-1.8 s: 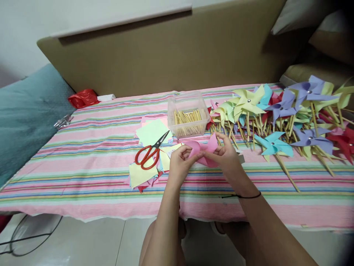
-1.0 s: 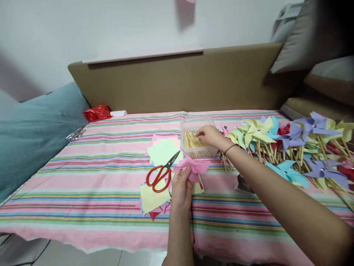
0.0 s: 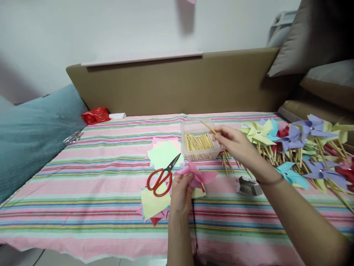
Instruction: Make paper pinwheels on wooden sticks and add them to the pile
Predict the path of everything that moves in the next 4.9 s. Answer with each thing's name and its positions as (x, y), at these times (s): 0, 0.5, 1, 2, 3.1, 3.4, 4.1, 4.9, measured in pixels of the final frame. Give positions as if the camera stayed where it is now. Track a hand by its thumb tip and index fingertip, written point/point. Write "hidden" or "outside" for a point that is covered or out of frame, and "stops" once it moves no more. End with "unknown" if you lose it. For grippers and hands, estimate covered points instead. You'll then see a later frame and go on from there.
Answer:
pink paper pinwheel head: (196, 175) (209, 182) (214, 187) (215, 190) (214, 190) (214, 191) (213, 193) (211, 191)
wooden stick: (211, 129) (220, 175) (223, 186) stops
left hand: (194, 171)/(192, 168) (208, 177)/(203, 176) (216, 182)/(204, 179) (214, 185)/(206, 183) (214, 186)/(206, 184) (215, 186)/(206, 185) (216, 187)/(207, 187) (217, 191)/(207, 184)
right hand: (214, 134)/(208, 135) (225, 181)/(219, 180) (227, 187)/(219, 189) (229, 189)/(222, 195) (229, 189)/(223, 192) (227, 189)/(221, 194) (227, 190)/(221, 195) (228, 189)/(220, 192)

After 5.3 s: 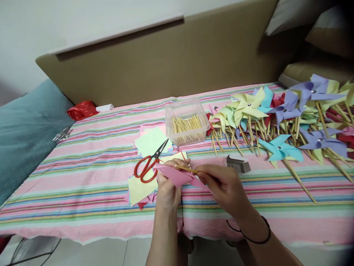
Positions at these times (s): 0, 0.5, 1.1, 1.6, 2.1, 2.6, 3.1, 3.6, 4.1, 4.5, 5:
pink paper pinwheel head: (180, 176) (181, 176) (179, 178) (181, 179) (179, 179) (188, 164) (169, 154) (174, 147) (179, 145) (175, 146) (175, 146)
wooden stick: (195, 171) (195, 173) (193, 175) (194, 176) (193, 177) (195, 173) (196, 170) (198, 164) (197, 171) (198, 166) (200, 164)
left hand: (184, 175)/(177, 169) (185, 173)/(177, 169) (178, 168)/(172, 167) (183, 176)/(176, 166) (177, 170)/(177, 173) (184, 161)/(181, 157) (169, 153)/(164, 165) (171, 153)/(170, 155) (180, 153)/(177, 154) (172, 152)/(171, 153) (169, 151)/(167, 152)
right hand: (200, 172)/(191, 177) (199, 174)/(190, 177) (197, 175)/(191, 181) (197, 176)/(192, 185) (196, 177)/(192, 183) (196, 171)/(192, 180) (203, 176)/(205, 183) (207, 173)/(209, 178) (202, 184)/(206, 190) (207, 177)/(208, 183) (211, 175)/(210, 176)

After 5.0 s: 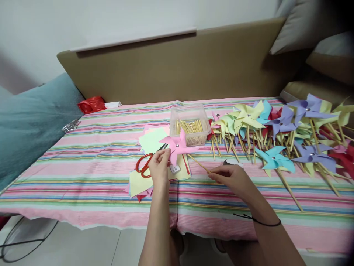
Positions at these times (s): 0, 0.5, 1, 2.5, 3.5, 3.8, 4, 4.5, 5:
pink paper pinwheel head: (178, 146) (183, 140) (353, 110) (281, 156) stops
wooden stick: (199, 164) (205, 160) outside hidden (294, 188) stops
left hand: (172, 149)/(170, 150) (172, 146)/(173, 149) (182, 151)/(180, 155) (173, 159)/(168, 157) (177, 174)/(172, 162) (176, 173)/(174, 162) (175, 171)/(172, 158) (177, 174)/(176, 161) (178, 178)/(173, 161)
right hand: (208, 174)/(207, 176) (214, 171)/(213, 171) outside (261, 181)/(265, 168) (189, 169)/(186, 165) (174, 168)/(174, 164) (174, 168)/(175, 163) (177, 170)/(174, 167) (178, 169)/(174, 172)

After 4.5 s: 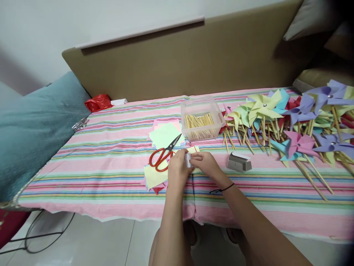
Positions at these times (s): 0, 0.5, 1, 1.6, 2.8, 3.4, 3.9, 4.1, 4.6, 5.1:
small box of thumbtacks: (188, 160) (187, 160) (190, 160) (191, 161) (189, 163) (188, 163) (190, 165) (190, 164) (194, 158) (207, 150)
left hand: (191, 167)/(189, 153) (191, 171)/(186, 154) (194, 172)/(185, 159) (192, 175)/(184, 160) (183, 158)/(183, 154) (180, 155)/(184, 155) (184, 158)/(185, 160) (184, 157)/(185, 161) (185, 153)/(186, 157) (186, 153)/(187, 156)
right hand: (191, 162)/(187, 160) (192, 161)/(188, 164) (198, 157)/(195, 151) (204, 157)/(199, 156) (197, 165)/(189, 165) (194, 172)/(196, 173) (198, 166)/(197, 164) (193, 170)/(194, 164) (195, 163)/(193, 156) (212, 155)/(209, 145)

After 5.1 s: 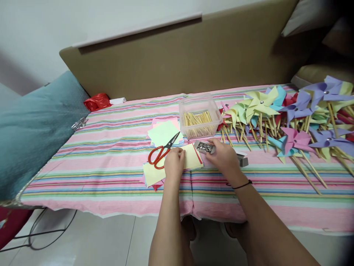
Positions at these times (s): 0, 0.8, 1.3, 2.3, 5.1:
small box of thumbtacks: (205, 147) (212, 144) stops
empty gray cardboard box: (242, 160) (236, 156) (226, 148) (240, 77) (219, 103)
left hand: (184, 151)/(185, 153) (182, 154)/(183, 152) (211, 156)/(206, 149) (188, 153)/(188, 152) (182, 152)/(185, 151)
right hand: (210, 152)/(206, 142) (236, 158)/(238, 146) (224, 159)/(227, 145) (231, 92)/(239, 80) (227, 77)/(224, 72)

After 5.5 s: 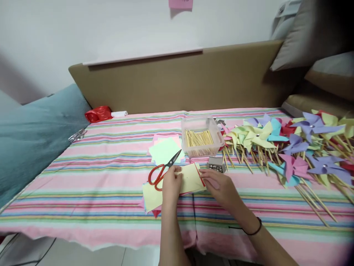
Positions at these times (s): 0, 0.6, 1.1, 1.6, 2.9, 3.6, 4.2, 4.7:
yellow paper square with diagonal cuts: (190, 179) (187, 180) (191, 174) (213, 162) (209, 175) (207, 172) (208, 183) (210, 184)
left hand: (179, 175)/(182, 170) (172, 173)/(172, 172) (176, 172)/(174, 170) (197, 169)/(196, 171) (209, 169)/(205, 165) (210, 169)/(201, 162) (198, 161)/(201, 166) (211, 177)/(205, 173)
right hand: (205, 180)/(200, 180) (194, 191)/(189, 186) (198, 179)/(197, 180) (222, 167)/(227, 161) (216, 172)/(215, 176) (213, 170)/(220, 160) (211, 178)/(217, 162) (211, 179)/(216, 162)

